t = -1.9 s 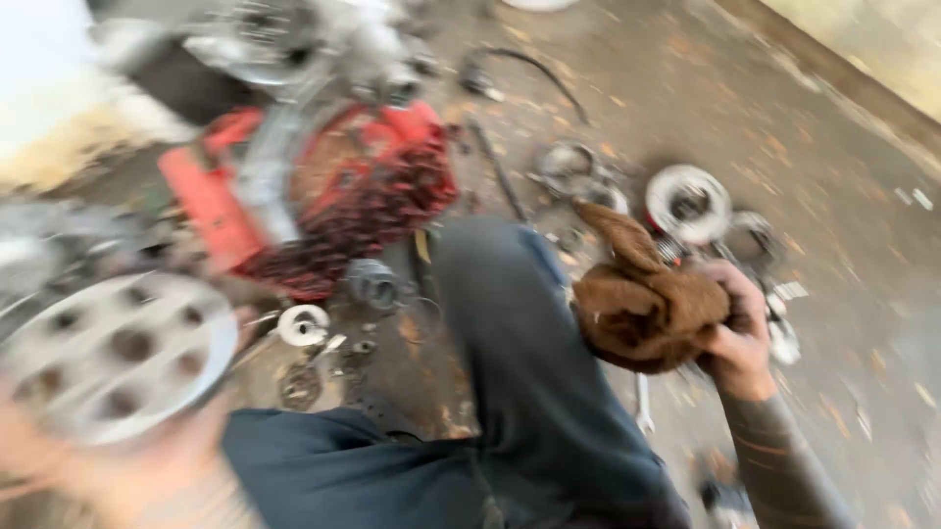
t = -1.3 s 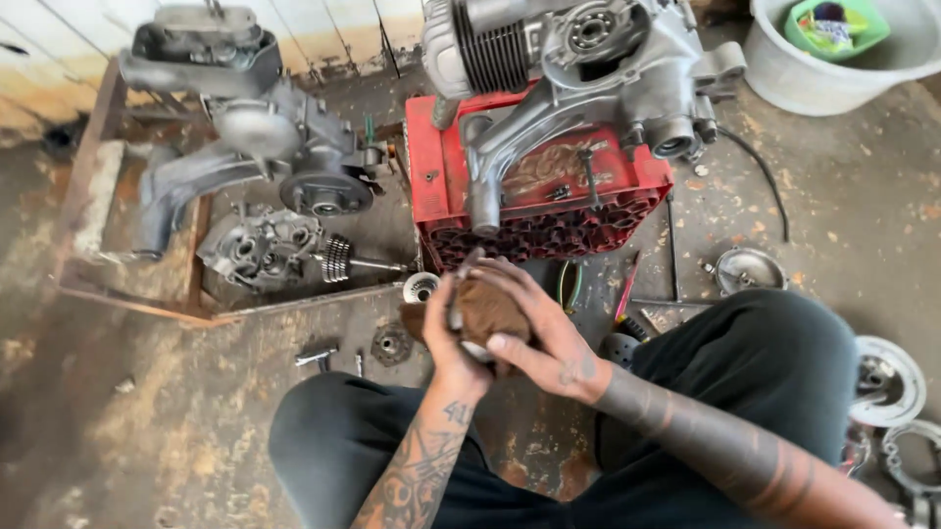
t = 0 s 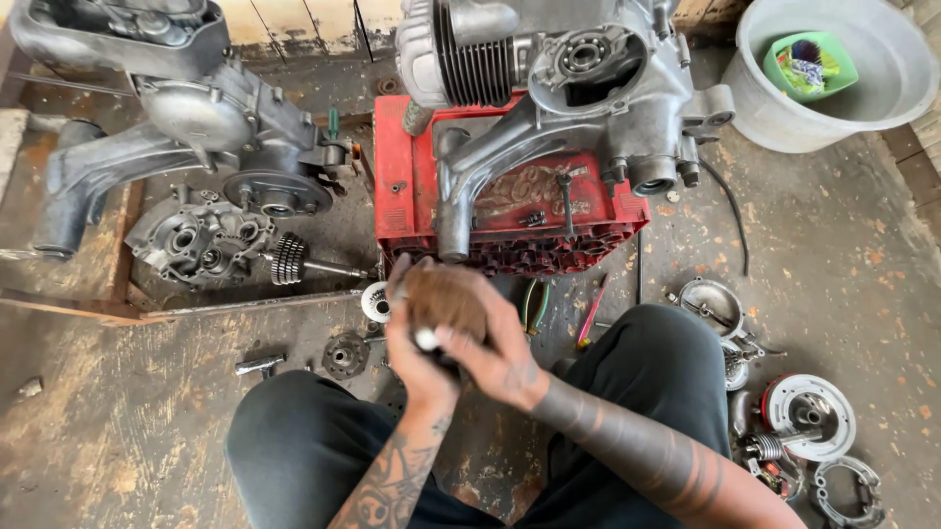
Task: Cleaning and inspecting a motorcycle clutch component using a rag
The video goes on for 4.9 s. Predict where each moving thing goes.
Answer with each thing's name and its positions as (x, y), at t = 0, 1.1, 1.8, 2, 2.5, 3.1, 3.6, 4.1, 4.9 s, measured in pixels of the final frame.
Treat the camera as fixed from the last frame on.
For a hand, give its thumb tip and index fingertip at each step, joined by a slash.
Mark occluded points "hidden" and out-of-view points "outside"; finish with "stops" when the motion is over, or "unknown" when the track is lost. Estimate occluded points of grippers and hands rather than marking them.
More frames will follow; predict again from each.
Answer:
perforated metal clutch basket: (426, 326) (430, 329) (393, 311) (432, 358) (406, 316) (416, 305) (399, 308) (429, 323) (445, 343)
brown rag: (444, 301) (453, 286) (461, 280) (437, 337) (456, 302) (450, 361) (434, 358) (499, 278) (495, 281)
left hand: (399, 306)/(404, 258) (384, 278)/(414, 264) (330, 284)/(383, 246) (406, 293)/(443, 285) (362, 298)/(391, 252) (373, 299)/(408, 256) (357, 285)/(391, 264) (386, 318)/(429, 245) (432, 353)/(466, 276)
right hand: (432, 331)/(426, 278) (433, 304)/(436, 263) (448, 302)/(445, 256) (432, 352)/(416, 300) (448, 325)/(443, 280) (444, 373)/(429, 331) (450, 372)/(415, 334) (503, 233)/(501, 205) (522, 268)/(512, 227)

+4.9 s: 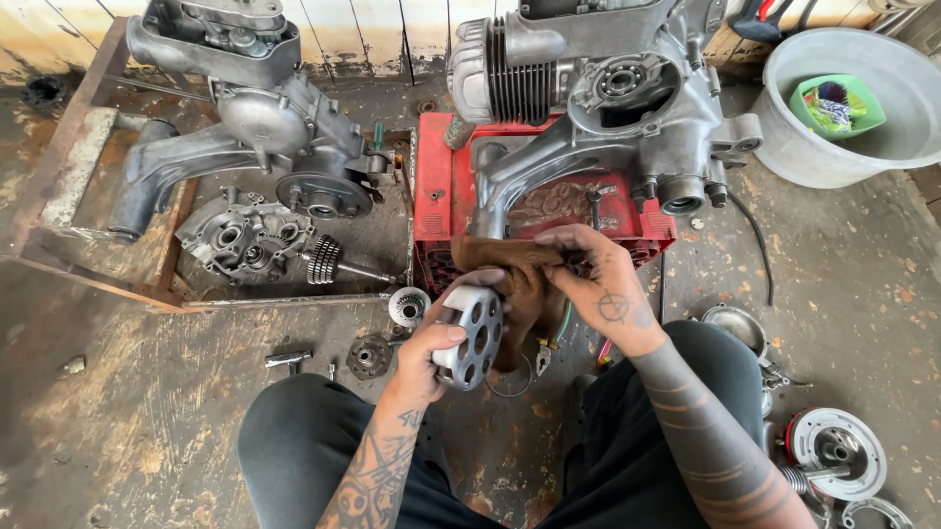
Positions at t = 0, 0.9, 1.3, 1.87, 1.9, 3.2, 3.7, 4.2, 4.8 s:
perforated metal clutch basket: (469, 338) (388, 319) (362, 308) (389, 312) (388, 312) (452, 338) (460, 318) (452, 306) (460, 312)
brown rag: (518, 287) (485, 337) (467, 297) (485, 315) (484, 314) (487, 330) (498, 322) (496, 314) (508, 312)
left hand: (458, 345)/(491, 279) (339, 319)/(383, 258) (304, 289)/(324, 257) (335, 288)/(366, 260) (333, 287)/(364, 259) (449, 312)/(462, 310) (424, 286)/(464, 278) (417, 277)/(441, 294) (445, 287)/(453, 301)
right hand: (544, 275)/(536, 237) (521, 326)/(513, 292) (520, 301)/(504, 272) (512, 281)/(497, 271) (518, 282)/(503, 258) (459, 332)/(467, 280) (499, 286)/(499, 267) (476, 313)/(481, 284) (494, 312)/(495, 294)

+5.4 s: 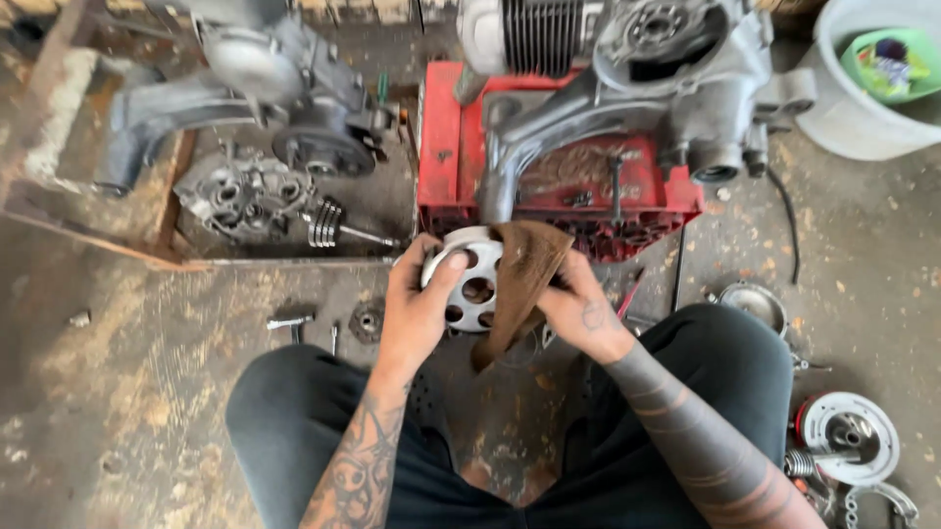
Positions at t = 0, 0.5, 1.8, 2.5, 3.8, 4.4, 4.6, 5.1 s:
perforated metal clutch basket: (469, 281) (472, 270) (499, 265) (463, 270) (455, 276) (467, 248) (469, 260) (462, 266)
brown rag: (522, 282) (537, 275) (536, 282) (502, 301) (516, 309) (505, 302) (514, 289) (507, 306)
left hand: (461, 257)/(453, 268) (470, 262)/(459, 247) (535, 300)/(485, 216) (448, 262)/(466, 246) (409, 244)/(440, 242) (456, 255)/(456, 222) (467, 245)/(443, 231) (434, 256)/(443, 239)
right hand: (505, 269)/(507, 255) (537, 284)/(529, 257) (536, 244)/(533, 236) (485, 293)/(485, 295) (517, 323)/(501, 293) (505, 308)/(492, 273) (500, 275)/(498, 302) (496, 307)/(496, 305)

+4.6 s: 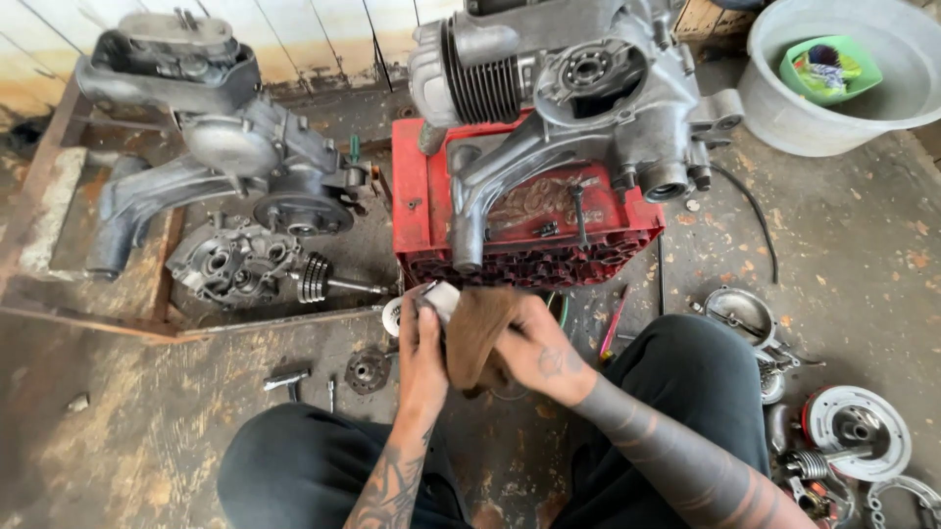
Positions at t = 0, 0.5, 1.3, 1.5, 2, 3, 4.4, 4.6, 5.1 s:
perforated metal clutch basket: (440, 307) (434, 313) (431, 314) (431, 314) (431, 318) (394, 351) (411, 314) (411, 320) (356, 324)
brown rag: (479, 334) (478, 349) (474, 337) (475, 336) (475, 343) (504, 321) (416, 391) (442, 390) (509, 334)
left hand: (432, 295)/(413, 282) (404, 308)/(413, 289) (392, 291)/(422, 299) (389, 296)/(418, 296) (387, 288)/(411, 290) (317, 294)/(359, 330) (408, 348)/(422, 290) (396, 349)/(406, 256) (289, 350)/(367, 261)
right hand: (463, 322)/(466, 348) (467, 352)/(468, 349) (464, 334)/(461, 324) (480, 334)/(478, 332) (460, 357)/(460, 345) (457, 358)/(484, 349) (424, 392)/(438, 383) (447, 366)/(443, 371) (522, 271)/(520, 250)

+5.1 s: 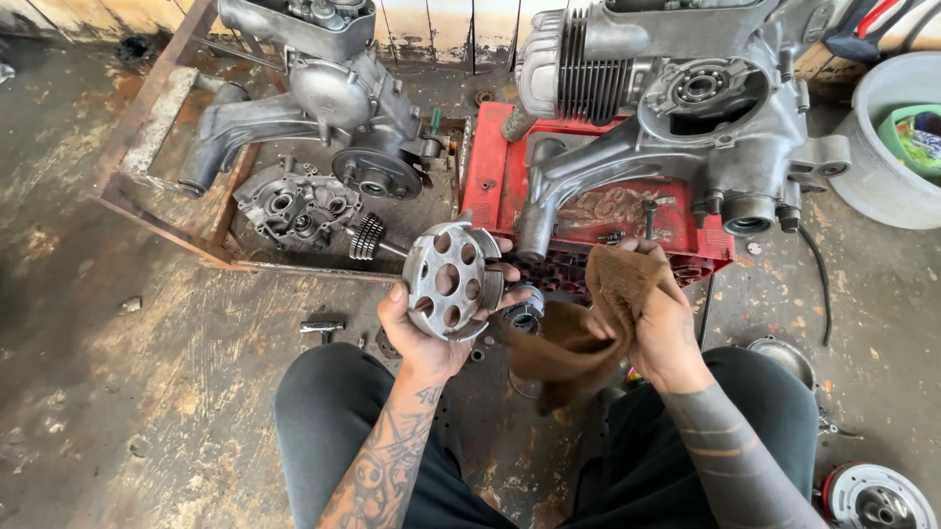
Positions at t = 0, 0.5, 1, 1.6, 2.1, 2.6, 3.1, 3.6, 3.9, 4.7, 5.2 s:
perforated metal clutch basket: (451, 281) (484, 299) (502, 309) (543, 314) (529, 305) (536, 319) (518, 309) (523, 316) (518, 311) (533, 320) (550, 330)
brown rag: (591, 326) (555, 362) (522, 307) (541, 363) (555, 404) (566, 384) (524, 391) (554, 408) (521, 394) (538, 406) (572, 393)
left hand: (391, 288)/(472, 226) (431, 314)/(487, 237) (472, 333)/(508, 239) (538, 344)/(527, 247) (541, 343)/(517, 254) (541, 368)/(539, 255) (523, 359)/(513, 247) (523, 359)/(529, 252) (517, 348)/(521, 253) (538, 358)/(530, 263) (566, 364)/(545, 264)
right hand: (620, 269)/(621, 249) (554, 319)/(565, 291) (520, 334)/(503, 315) (554, 372)/(537, 320) (532, 351)/(520, 332) (532, 379)/(527, 358) (530, 367)/(514, 312) (512, 364)/(508, 352) (517, 353)/(515, 329) (575, 364)/(563, 330) (549, 370)/(546, 360)

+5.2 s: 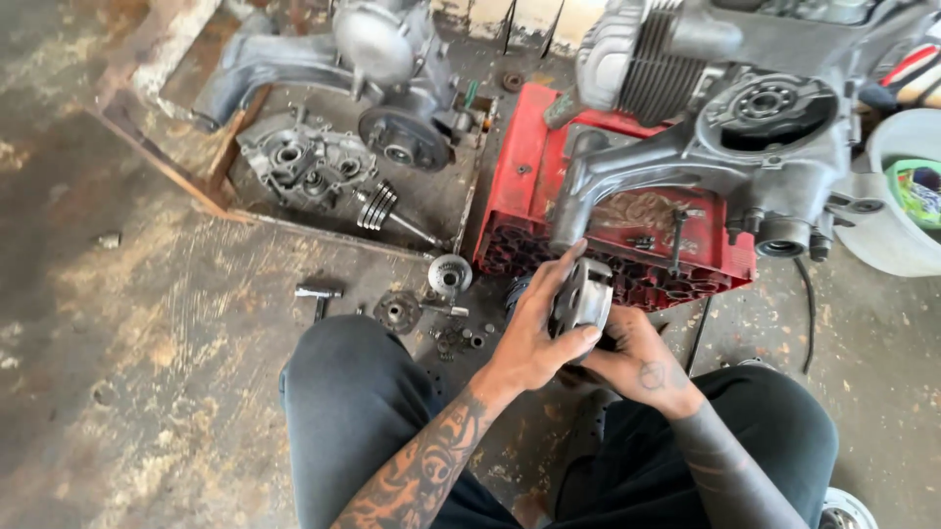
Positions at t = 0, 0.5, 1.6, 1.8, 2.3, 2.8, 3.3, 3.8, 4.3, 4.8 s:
perforated metal clutch basket: (584, 306) (554, 294) (571, 304) (582, 303) (580, 317) (562, 317) (563, 305) (551, 293) (552, 292) (559, 297)
brown rag: (585, 373) (614, 334) (594, 336) (591, 332) (606, 331) (617, 360) (581, 348) (576, 370) (574, 330) (600, 362)
left hand: (599, 341)/(584, 240) (515, 267)/(554, 247) (553, 300)/(579, 244) (576, 306)/(583, 237) (562, 290)/(607, 291) (543, 298)/(578, 297) (531, 252)/(580, 278) (516, 263)/(556, 276) (513, 248)/(552, 272) (549, 282)/(570, 243)
right hand: (565, 348)/(562, 339) (622, 288)/(631, 262) (585, 306)/(592, 304) (573, 336)/(571, 332) (585, 319)/(590, 300) (606, 307)/(598, 296) (578, 344)/(560, 339) (567, 342)/(558, 328) (565, 333)/(563, 309) (585, 319)/(582, 308)

